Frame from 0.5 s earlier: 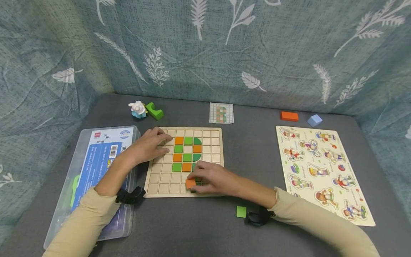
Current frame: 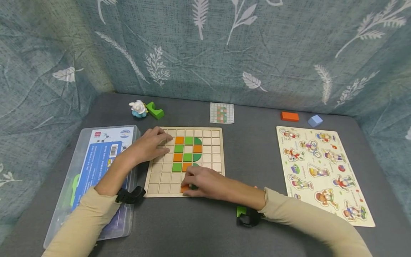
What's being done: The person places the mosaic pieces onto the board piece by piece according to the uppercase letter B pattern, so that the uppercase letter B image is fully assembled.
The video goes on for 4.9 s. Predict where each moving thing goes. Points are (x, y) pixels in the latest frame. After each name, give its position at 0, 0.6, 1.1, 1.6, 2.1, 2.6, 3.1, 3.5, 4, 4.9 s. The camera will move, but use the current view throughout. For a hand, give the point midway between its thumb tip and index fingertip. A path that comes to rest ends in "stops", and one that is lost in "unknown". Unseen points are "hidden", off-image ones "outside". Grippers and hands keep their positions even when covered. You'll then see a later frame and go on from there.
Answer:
orange square tile: hidden hidden hidden hidden (256, 192) (256, 192) (256, 192) (256, 192) (245, 185) (176, 177)
right hand: (176, 188) (177, 190) (179, 192) (209, 186) (246, 184) (244, 187) (243, 190) (244, 191) (232, 185) (170, 179)

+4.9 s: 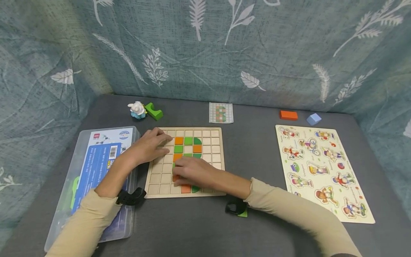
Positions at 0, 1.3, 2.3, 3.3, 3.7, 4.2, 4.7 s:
light green square tile: (243, 213) (243, 213) (243, 213) (233, 206) (186, 191) (173, 190) (173, 189)

